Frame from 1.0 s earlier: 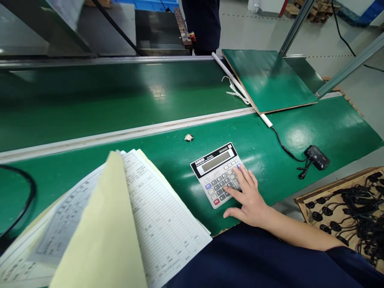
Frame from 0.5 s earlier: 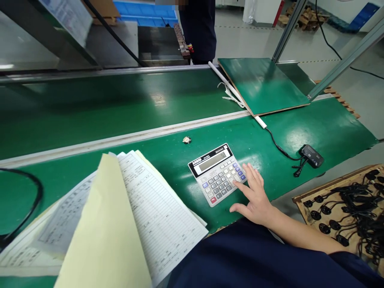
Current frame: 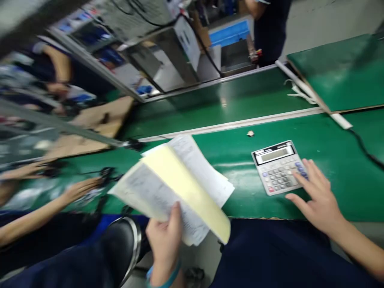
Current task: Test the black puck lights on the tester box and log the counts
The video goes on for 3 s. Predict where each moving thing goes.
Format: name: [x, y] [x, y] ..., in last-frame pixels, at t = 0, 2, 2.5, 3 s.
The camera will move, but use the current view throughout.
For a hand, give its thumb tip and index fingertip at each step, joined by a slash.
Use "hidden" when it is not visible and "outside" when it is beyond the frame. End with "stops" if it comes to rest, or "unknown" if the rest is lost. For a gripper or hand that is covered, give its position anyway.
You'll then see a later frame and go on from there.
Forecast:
stack of white and yellow paper forms: hidden [213, 196] [218, 193] [224, 193]
right hand: [286, 193]/[286, 173] [252, 218]/[251, 196] [252, 225]/[253, 199] [290, 216]/[290, 193]

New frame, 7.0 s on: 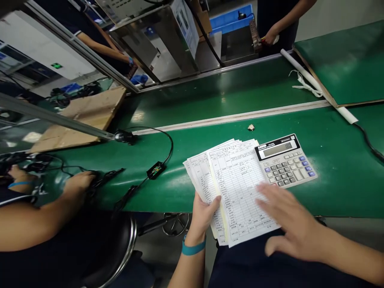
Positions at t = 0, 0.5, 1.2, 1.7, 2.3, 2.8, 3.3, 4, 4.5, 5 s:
stack of white and yellow paper forms: [231, 190] [233, 198] [232, 199] [233, 197] [233, 197] [234, 197] [232, 199] [228, 201] [232, 196] [233, 191]
left hand: [218, 197]/[206, 180] [214, 200]/[202, 185] [208, 202]/[199, 187] [197, 194]/[187, 185] [196, 194]/[189, 186] [197, 192]/[198, 191] [199, 195]/[199, 193] [198, 197]/[195, 192] [225, 208]/[215, 196] [239, 203]/[217, 186]
right hand: [265, 245]/[257, 201] [242, 237]/[237, 202] [247, 230]/[240, 202] [247, 230]/[241, 202] [248, 229]/[241, 202] [248, 229]/[241, 202] [224, 226]/[218, 194] [226, 186]/[225, 185] [222, 192]/[221, 179] [292, 198]/[290, 180]

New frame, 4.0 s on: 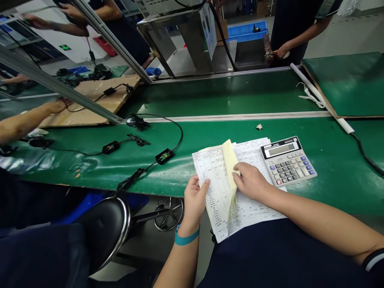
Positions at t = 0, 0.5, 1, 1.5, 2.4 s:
stack of white and yellow paper forms: [236, 186] [239, 183] [239, 180] [239, 180] [244, 184]
left hand: [209, 180]/[205, 177] [232, 193]/[222, 183] [245, 190]/[224, 175] [244, 190]/[225, 173] [242, 192]/[232, 173]
right hand: [235, 173]/[234, 173] [232, 177]/[230, 168] [295, 187]/[295, 172] [298, 189]/[300, 174] [289, 188]/[294, 172]

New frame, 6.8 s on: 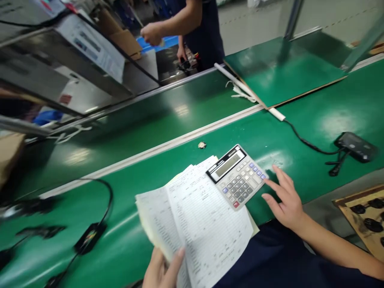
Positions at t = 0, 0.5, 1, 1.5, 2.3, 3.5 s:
stack of white and yellow paper forms: hidden [200, 226] [190, 237] [187, 246] [191, 245] [174, 248]
right hand: [266, 196]/[264, 181] [250, 217]/[244, 197] [223, 269]/[203, 237] [232, 277]/[204, 246] outside/[194, 233] outside/[171, 281]

